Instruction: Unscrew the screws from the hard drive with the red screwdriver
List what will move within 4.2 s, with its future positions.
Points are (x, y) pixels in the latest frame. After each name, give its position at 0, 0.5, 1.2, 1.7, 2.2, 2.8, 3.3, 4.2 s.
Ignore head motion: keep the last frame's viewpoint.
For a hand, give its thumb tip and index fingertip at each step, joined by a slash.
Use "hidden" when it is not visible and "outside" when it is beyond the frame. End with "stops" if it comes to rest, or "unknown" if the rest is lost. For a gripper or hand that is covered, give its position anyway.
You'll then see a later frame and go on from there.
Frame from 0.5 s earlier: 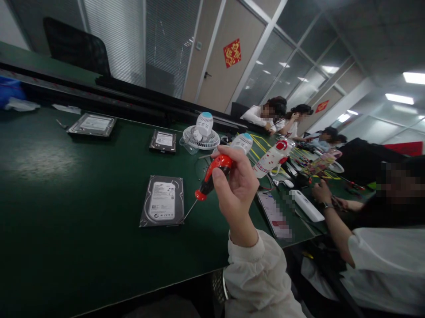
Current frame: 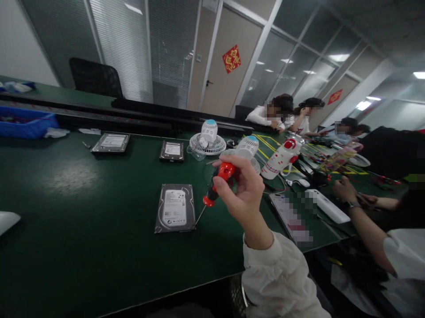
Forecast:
right hand: (213, 177)/(217, 159) (204, 175)/(212, 164) (212, 177)/(212, 161) (211, 173)/(213, 160) (214, 172)/(212, 160) (211, 177)/(210, 156) (215, 178)/(210, 163) (220, 172)/(220, 168)

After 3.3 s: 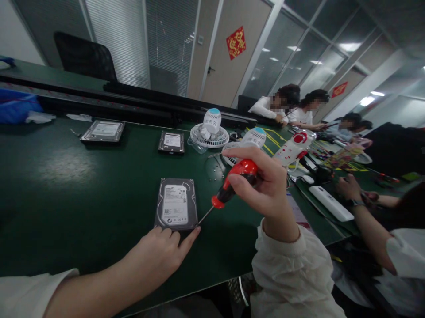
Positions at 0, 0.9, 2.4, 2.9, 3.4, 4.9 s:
right hand: (227, 177)/(220, 158) (232, 169)/(231, 163) (232, 175)/(234, 161) (232, 174)/(225, 157) (232, 178)/(226, 154) (236, 175)/(231, 163)

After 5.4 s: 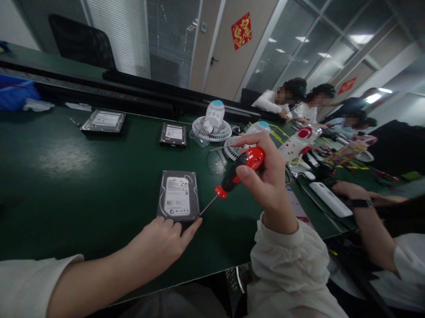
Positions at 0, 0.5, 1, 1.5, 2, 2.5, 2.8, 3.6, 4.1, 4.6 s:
right hand: (234, 167)/(233, 149) (229, 167)/(232, 149) (233, 168)/(226, 141) (227, 171)/(225, 142) (229, 173)/(232, 141) (226, 174)/(238, 149) (219, 172)/(240, 152) (234, 170)/(235, 150) (224, 174)/(230, 149) (229, 169)/(230, 150)

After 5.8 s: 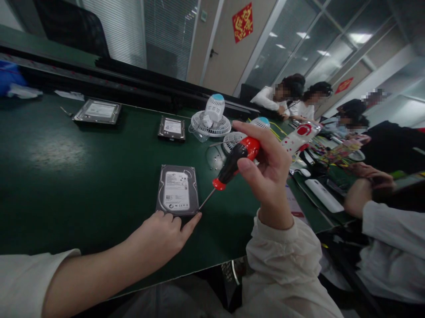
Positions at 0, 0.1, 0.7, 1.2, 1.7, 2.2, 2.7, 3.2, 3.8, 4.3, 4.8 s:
red and black screwdriver: (228, 170) (230, 172) (231, 174) (235, 176) (235, 175) (231, 173) (236, 176) (236, 176) (231, 174) stops
right hand: (236, 161)/(232, 127) (232, 159)/(233, 129) (248, 161)/(233, 129) (238, 153)/(236, 133) (234, 154)/(240, 141) (239, 158)/(235, 136) (248, 160)/(235, 135) (248, 166)/(248, 140) (231, 164)/(233, 132) (234, 164)/(234, 125) (231, 174)/(237, 127)

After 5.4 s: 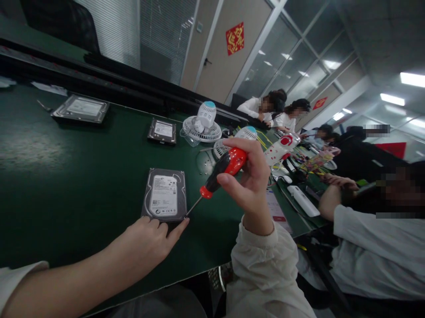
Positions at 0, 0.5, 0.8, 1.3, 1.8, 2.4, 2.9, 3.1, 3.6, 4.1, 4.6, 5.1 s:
right hand: (216, 176)/(223, 145) (221, 167)/(222, 140) (223, 170)/(222, 138) (217, 170)/(225, 138) (222, 167)/(226, 145) (229, 171)/(229, 150) (225, 169)/(223, 145) (230, 168)/(229, 142) (222, 170)/(225, 143) (222, 170)/(231, 148) (220, 170)/(225, 143) (216, 166)/(227, 144)

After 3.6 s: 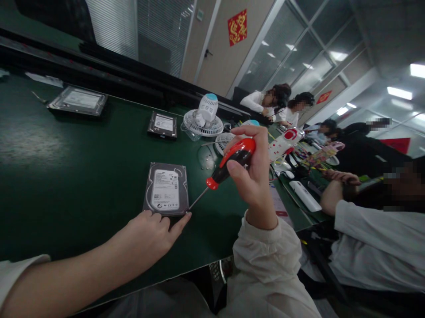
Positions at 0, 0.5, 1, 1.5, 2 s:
red and black screwdriver: (222, 170) (223, 171) (225, 174) (221, 169) (244, 180)
right hand: (227, 162)/(230, 135) (226, 163)/(236, 140) (225, 162)/(230, 134) (220, 158)/(232, 136) (240, 183)/(265, 175)

